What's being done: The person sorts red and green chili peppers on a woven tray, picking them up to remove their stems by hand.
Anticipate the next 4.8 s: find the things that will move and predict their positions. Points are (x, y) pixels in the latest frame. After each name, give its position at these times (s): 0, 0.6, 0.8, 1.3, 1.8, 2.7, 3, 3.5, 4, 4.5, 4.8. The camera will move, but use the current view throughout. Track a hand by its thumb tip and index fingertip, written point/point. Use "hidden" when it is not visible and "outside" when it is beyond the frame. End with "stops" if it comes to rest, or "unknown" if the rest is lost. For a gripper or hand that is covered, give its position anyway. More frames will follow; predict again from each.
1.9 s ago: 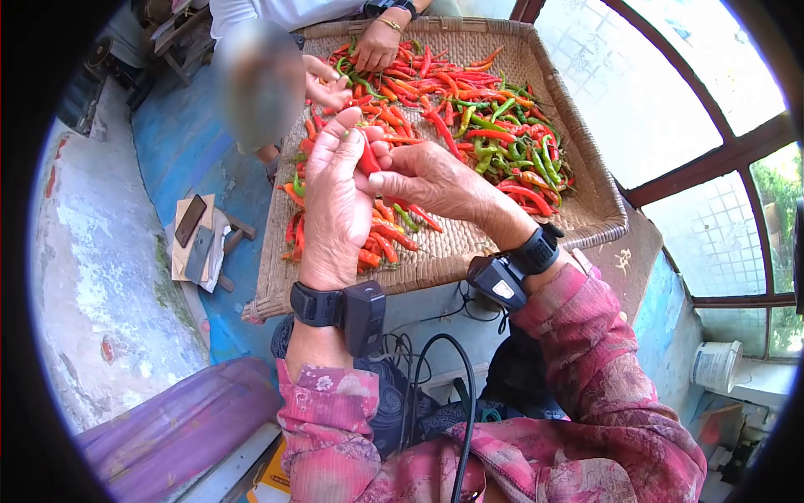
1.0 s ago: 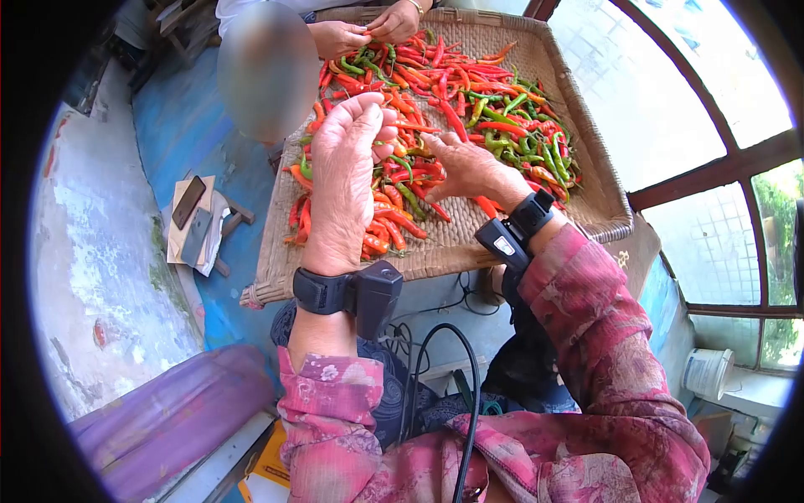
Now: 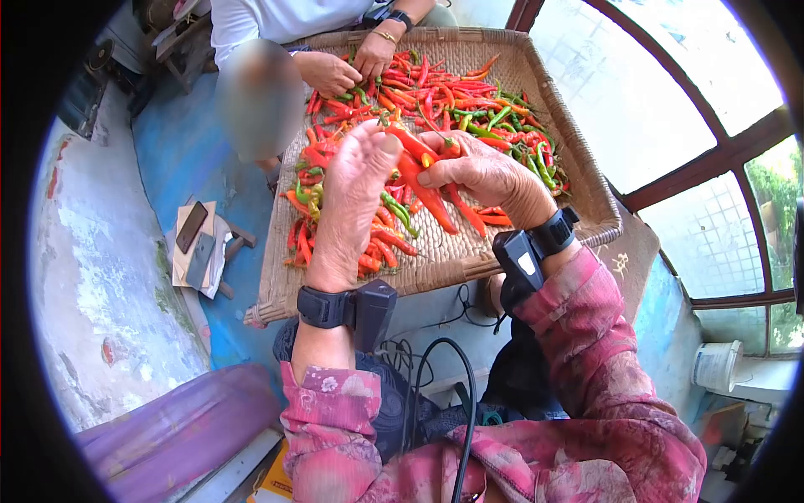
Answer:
bunch of red and orange chili peppers: (427, 176) (396, 195) (382, 193) (392, 206) (382, 204) (383, 206) (386, 219) (365, 220) (358, 206) hidden hidden
left hand: (395, 134)/(387, 127) (379, 136)/(401, 140) (349, 133)/(375, 140) (370, 134)/(381, 140) (357, 134)/(381, 136) (337, 138)/(368, 139) (333, 133)/(367, 142) (296, 130)/(325, 136) (305, 133)/(336, 139) (286, 136)/(313, 135) unknown
right hand: (419, 176)/(421, 175) (398, 159)/(407, 180) (415, 139)/(419, 171) (393, 177)/(416, 180) (460, 103)/(465, 110) (452, 105)/(440, 121) (373, 197)/(392, 207) (428, 177)/(434, 190) (366, 220)/(379, 222) (441, 130)/(446, 127) (407, 168)/(406, 139)

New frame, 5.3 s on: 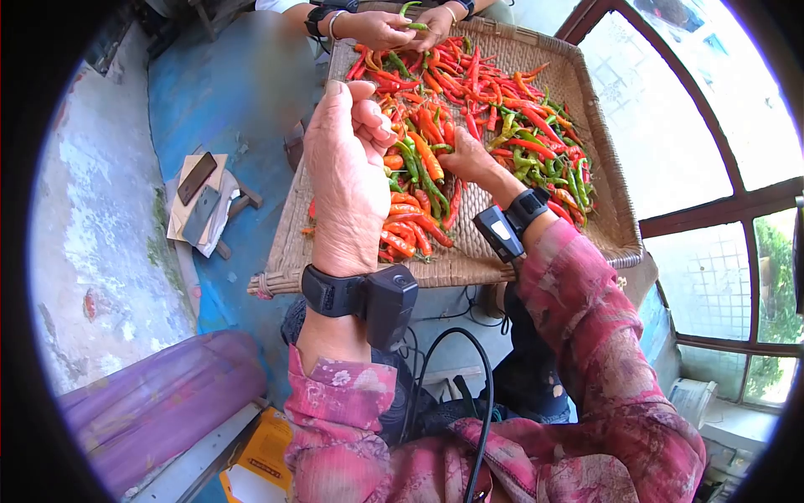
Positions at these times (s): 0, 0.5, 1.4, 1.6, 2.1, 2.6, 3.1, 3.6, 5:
bunch of red and green chili peppers: (437, 131) (465, 103) (447, 127) (457, 130) (470, 145) (472, 143) (477, 205) (454, 165) (462, 138)
large orange-red chili pepper: hidden (441, 84) (412, 108) (431, 110) (454, 124) (456, 124) (492, 117) (518, 113) hidden
left hand: (335, 85)/(367, 90) (438, 102)/(431, 103) (461, 124)/(462, 127) (481, 143)/(477, 136) (495, 161)/(489, 172) (502, 162)/(492, 172) (510, 169)/(494, 175) (470, 131)/(470, 143) (484, 130)/(484, 139)
right hand: (432, 157)/(447, 136) (466, 132)/(462, 120) (474, 137)/(472, 136) (484, 134)/(474, 138) (560, 95)/(543, 104) (480, 136)/(479, 148) (527, 94)/(519, 119) (551, 98)/(538, 113) (489, 146)/(478, 114)

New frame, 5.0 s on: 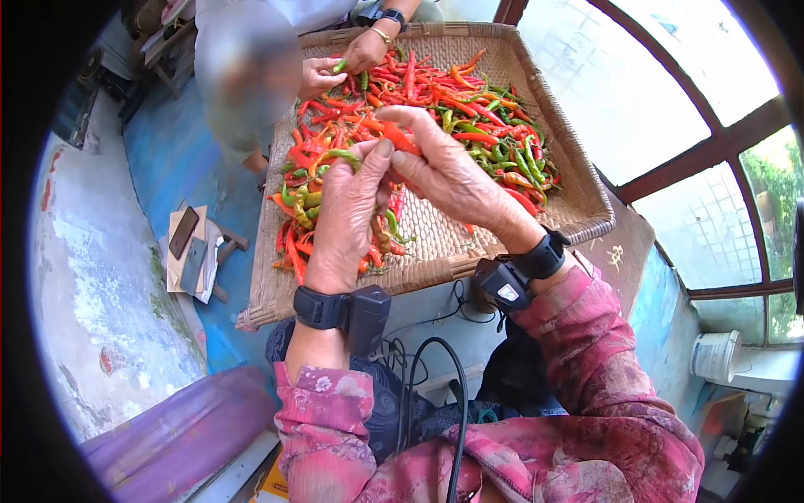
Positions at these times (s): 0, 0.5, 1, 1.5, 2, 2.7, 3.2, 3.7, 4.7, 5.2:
bunch of red and green chili peppers: (367, 153) (371, 173) (363, 174) (346, 188) (338, 191) (353, 183) hidden hidden hidden hidden
pile of red and green chili peppers: (502, 145) (502, 145) (502, 145) (502, 145) (502, 145) (502, 145) (502, 145) (487, 144) (443, 102) (455, 109)
left hand: (385, 139)/(396, 147) (356, 134)/(359, 148) (346, 130)/(355, 143) (322, 132)/(339, 128) (322, 135)/(329, 116) (324, 131)/(360, 131) (353, 137)/(363, 133) (451, 222)/(447, 218) (463, 277)/(452, 255) (430, 240)/(417, 240)
right hand: (390, 153)/(377, 127) (395, 151)/(384, 148) (421, 128)/(421, 121) (438, 119)/(451, 111) (379, 211)/(399, 210) (361, 203)/(376, 198) (483, 131)/(496, 100) (517, 222)/(526, 145) (450, 132)/(463, 81) (415, 159)/(417, 146)

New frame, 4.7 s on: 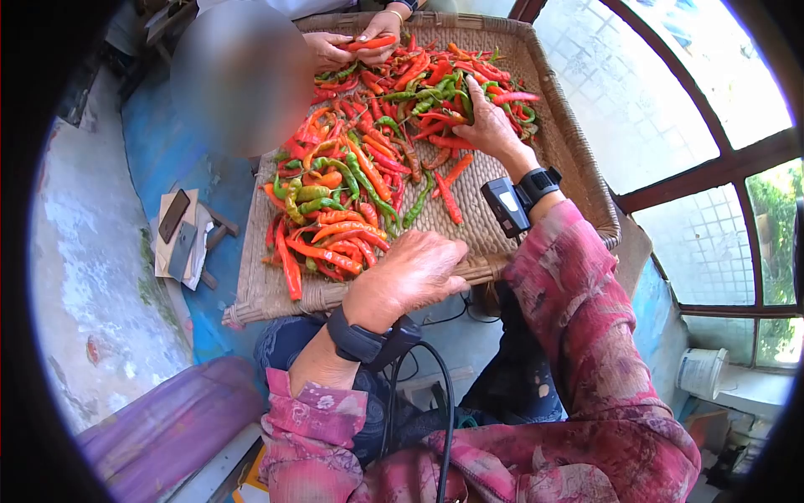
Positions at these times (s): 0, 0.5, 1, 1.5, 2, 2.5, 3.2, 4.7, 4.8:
red chili pepper: hidden hidden hidden hidden hidden (382, 213) (389, 156) (454, 131) (454, 131)
left hand: (461, 286)/(451, 262) (429, 246)/(415, 244) (424, 242)/(415, 242) (353, 183)/(355, 181) (365, 202)/(366, 203) (363, 209)/(363, 207) (409, 154)/(401, 165) (376, 144)/(371, 150) (384, 145)/(377, 153)
right hand: (457, 128)/(474, 76) (417, 156)/(421, 141) (383, 176)/(377, 140) (372, 231)/(353, 197) (437, 205)/(453, 194) (379, 222)/(385, 213) (405, 174)/(399, 174) (411, 221)/(397, 193) (415, 224)/(408, 207)

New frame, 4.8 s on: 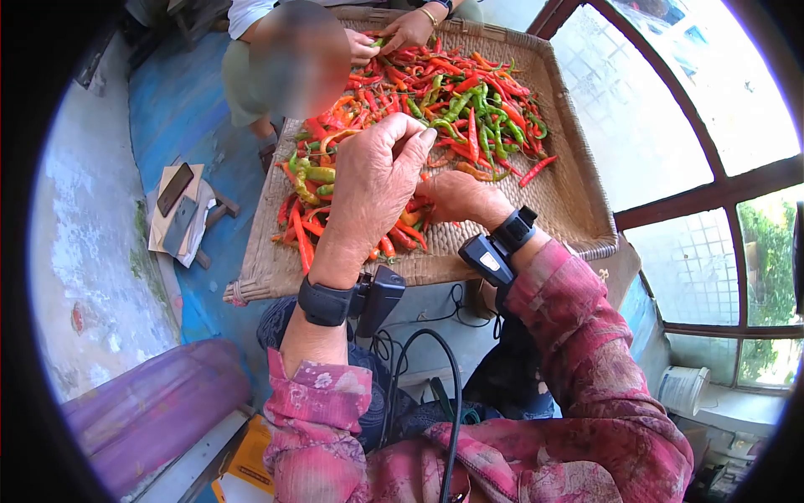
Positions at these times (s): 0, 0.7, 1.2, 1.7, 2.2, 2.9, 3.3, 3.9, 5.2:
bunch of red, orange and green chili peppers: hidden (419, 220) (437, 186) (438, 111) (369, 145) (381, 146) (418, 159) (431, 154) (373, 162)
curved yellow-orange chili pepper: hidden hidden (435, 161) (458, 86) (316, 110) (350, 101) (394, 106) (414, 116) (318, 106)
left hand: (431, 133)/(421, 140) (438, 143)/(429, 148) (430, 128)/(422, 136) (358, 107)/(416, 90) (353, 103)/(366, 107) (390, 110)/(382, 106) (423, 122)/(435, 123) (443, 135)/(450, 133) (342, 98)/(370, 103)
right hand: (429, 219)/(424, 201) (433, 242)/(431, 223) (464, 211)/(457, 199) (447, 147)/(426, 123) (418, 166)/(406, 130) (435, 170)/(439, 170) (454, 149)/(446, 119) (499, 115)/(502, 123) (501, 142)/(515, 131)

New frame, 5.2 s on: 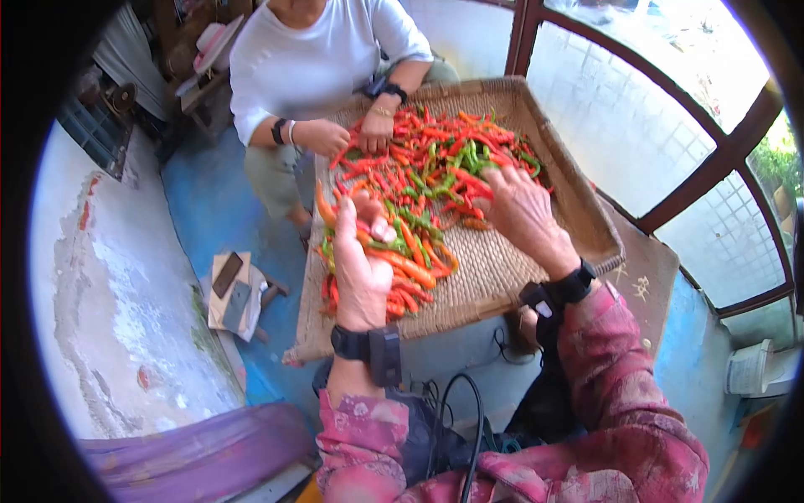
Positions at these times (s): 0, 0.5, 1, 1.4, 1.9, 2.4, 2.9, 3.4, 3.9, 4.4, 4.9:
bunch of red, orange and green chili peppers: (374, 241) (362, 240) (388, 237) (396, 240) (387, 236) (411, 225) (440, 239) (425, 234) (427, 251) hidden hidden
curved yellow-orange chili pepper: (325, 209) (309, 210) (348, 211) (350, 209) (354, 204) (443, 215) (494, 176) hidden hidden hidden hidden
left hand: (340, 200)/(362, 197) (321, 200)/(341, 197) (367, 201)/(387, 185) (384, 213)/(385, 177) (382, 210)/(385, 181) (423, 210)/(448, 208) (467, 232)/(468, 233) (419, 219)/(419, 208) (396, 207)/(401, 204) (368, 201)/(372, 198) (354, 199)/(359, 195)
right hand: (479, 197)/(490, 183) (447, 272)/(453, 265) (415, 235)/(412, 241) (409, 259)/(419, 263) (448, 215)/(455, 213) (447, 220)/(431, 217) (501, 149)/(500, 158) (431, 249)/(440, 235) (449, 260)/(452, 254) (510, 187)/(515, 184) (437, 246)/(441, 226)

